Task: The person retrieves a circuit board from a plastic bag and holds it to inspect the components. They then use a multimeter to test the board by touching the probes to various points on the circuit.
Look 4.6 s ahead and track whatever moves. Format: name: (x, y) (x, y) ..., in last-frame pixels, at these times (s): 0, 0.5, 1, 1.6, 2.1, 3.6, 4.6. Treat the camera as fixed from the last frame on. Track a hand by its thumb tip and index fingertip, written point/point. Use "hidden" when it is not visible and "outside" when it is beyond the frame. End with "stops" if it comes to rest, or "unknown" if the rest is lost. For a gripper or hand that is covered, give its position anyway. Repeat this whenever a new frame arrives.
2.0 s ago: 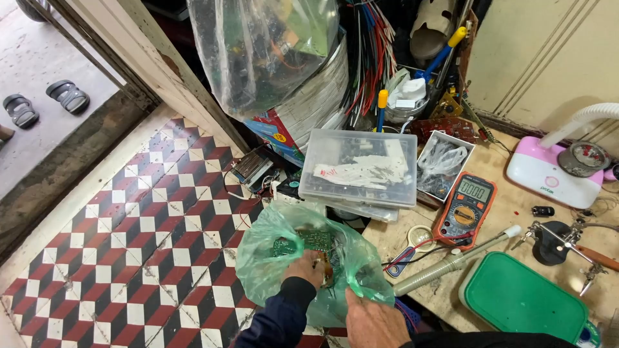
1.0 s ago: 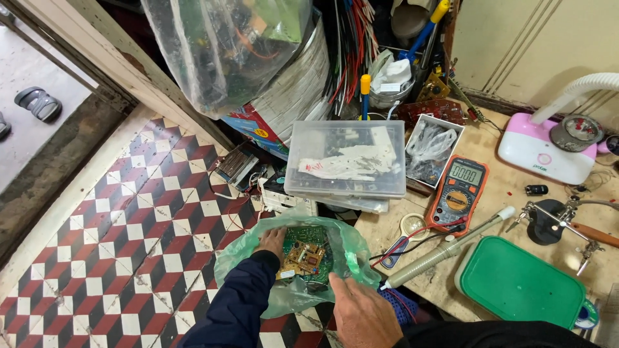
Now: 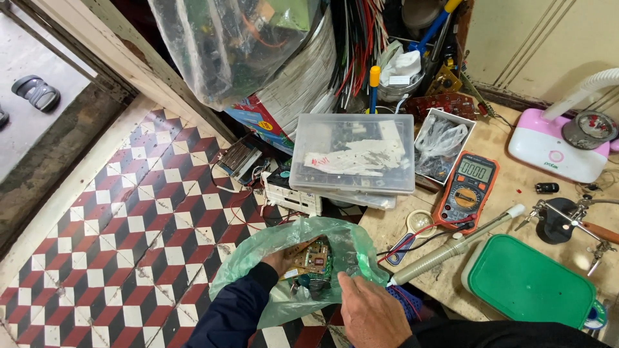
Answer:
pile of green and tan circuit boards: (309, 261) (310, 261) (308, 261) (305, 262) (303, 263) (309, 275) (304, 257)
left hand: (297, 263)/(284, 245) (314, 267)/(289, 260) (302, 263)/(287, 254) (293, 271)/(280, 264) (285, 284)/(274, 276) (283, 264)/(283, 258) (297, 288)/(291, 266)
right hand: (343, 300)/(342, 271) (347, 296)/(344, 274) (346, 299)/(346, 272) (333, 308)/(329, 280) (337, 311)/(331, 282) (339, 318)/(334, 287) (347, 314)/(340, 283)

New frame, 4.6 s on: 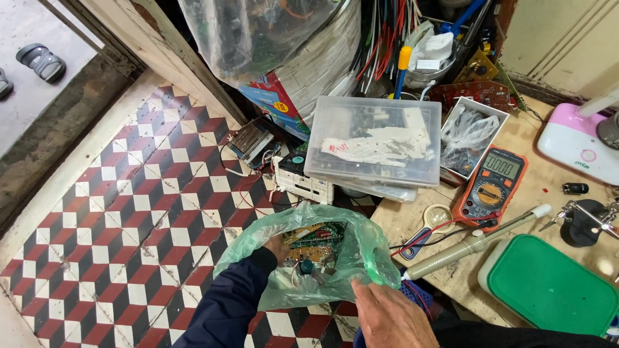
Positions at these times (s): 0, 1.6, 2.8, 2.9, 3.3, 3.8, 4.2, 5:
left hand: (306, 276)/(300, 254) (261, 209)/(270, 197) outside outside outside outside outside outside
right hand: (361, 308)/(356, 276) (358, 283)/(358, 247) outside outside outside outside outside outside

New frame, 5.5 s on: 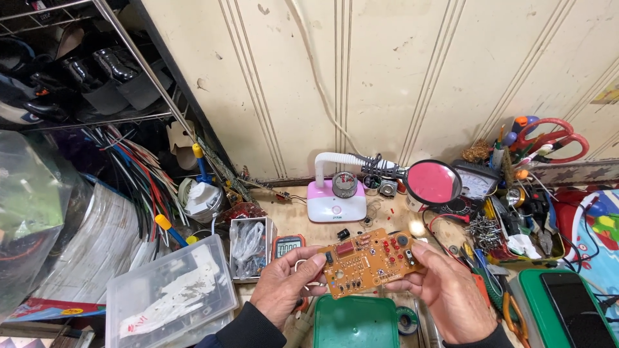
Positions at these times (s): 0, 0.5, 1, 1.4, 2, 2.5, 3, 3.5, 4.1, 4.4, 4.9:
orange circuit board with red and white wires: (369, 263) (371, 265) (364, 302) (360, 303) (360, 310) (351, 286) stops
left hand: (321, 259)/(324, 254) (323, 264)/(326, 261) (353, 287)/(350, 269) (355, 286)/(351, 280) (351, 281)/(344, 291) (333, 262)/(331, 271) (324, 255)/(331, 262) (331, 257)/(329, 268) (330, 259)/(331, 268) stops
right hand: (420, 248)/(406, 245) (408, 255)/(410, 238) (379, 282)/(371, 257) (374, 287)/(364, 258) (385, 271)/(370, 259) (380, 278)/(367, 265) (377, 287)/(370, 270) (375, 289)/(366, 274) stops

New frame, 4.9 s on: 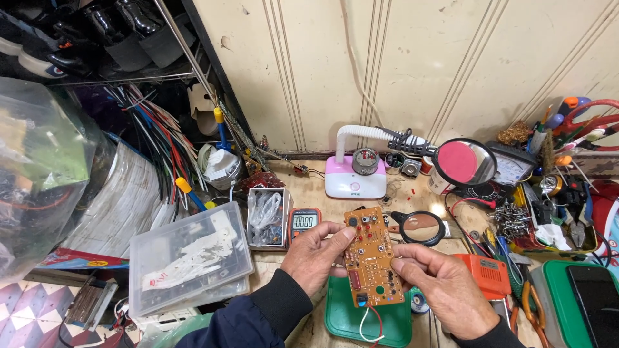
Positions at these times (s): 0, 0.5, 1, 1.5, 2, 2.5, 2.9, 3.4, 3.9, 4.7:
left hand: (351, 232)/(354, 238) (352, 232)/(354, 239) (352, 232)/(354, 240) (352, 232)/(354, 240) (351, 231)/(353, 241) (350, 231)/(355, 240) (346, 227)/(349, 244) stops

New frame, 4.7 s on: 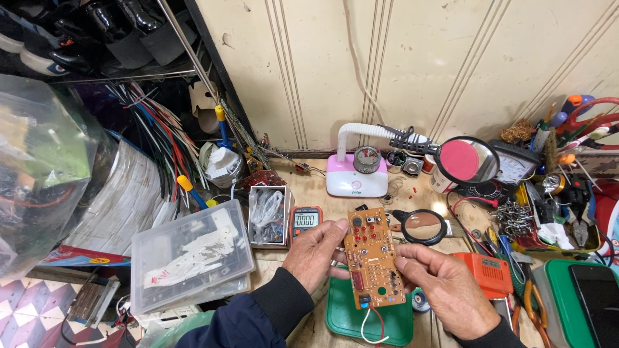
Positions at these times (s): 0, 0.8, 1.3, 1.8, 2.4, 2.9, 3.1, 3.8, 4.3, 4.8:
right hand: (399, 263)/(388, 254) (397, 264)/(383, 257) (396, 265)/(382, 257) (394, 267)/(382, 258) (392, 269)/(379, 263) stops

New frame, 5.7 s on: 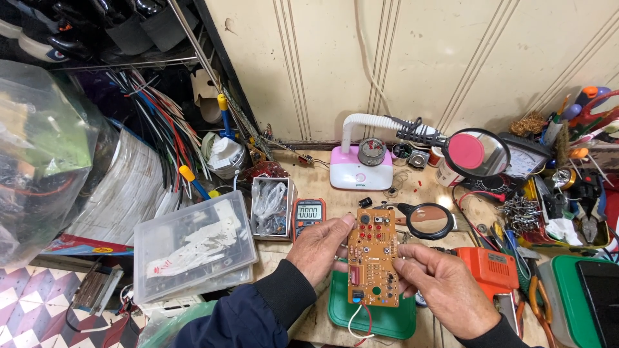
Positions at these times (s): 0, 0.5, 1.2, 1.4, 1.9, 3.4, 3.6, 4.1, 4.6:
orange circuit board with red and white wires: (373, 257) (373, 258) (375, 263) (376, 264) (365, 234) (376, 238) stops
left hand: (350, 218)/(362, 233) (351, 218)/(362, 235) (361, 230)/(368, 248) (365, 235)/(370, 247) (347, 220)/(350, 222) (358, 233)/(358, 229) (358, 234)/(356, 230) (355, 236)/(330, 218) (358, 238)/(355, 230)
right hand: (396, 264)/(384, 259) (396, 264)/(384, 259) (398, 262)/(384, 252) (399, 260)/(385, 251) (411, 247)/(399, 241) (423, 241)/(417, 232) (423, 241)/(416, 232) (422, 242)/(416, 232) (416, 244)/(414, 226)

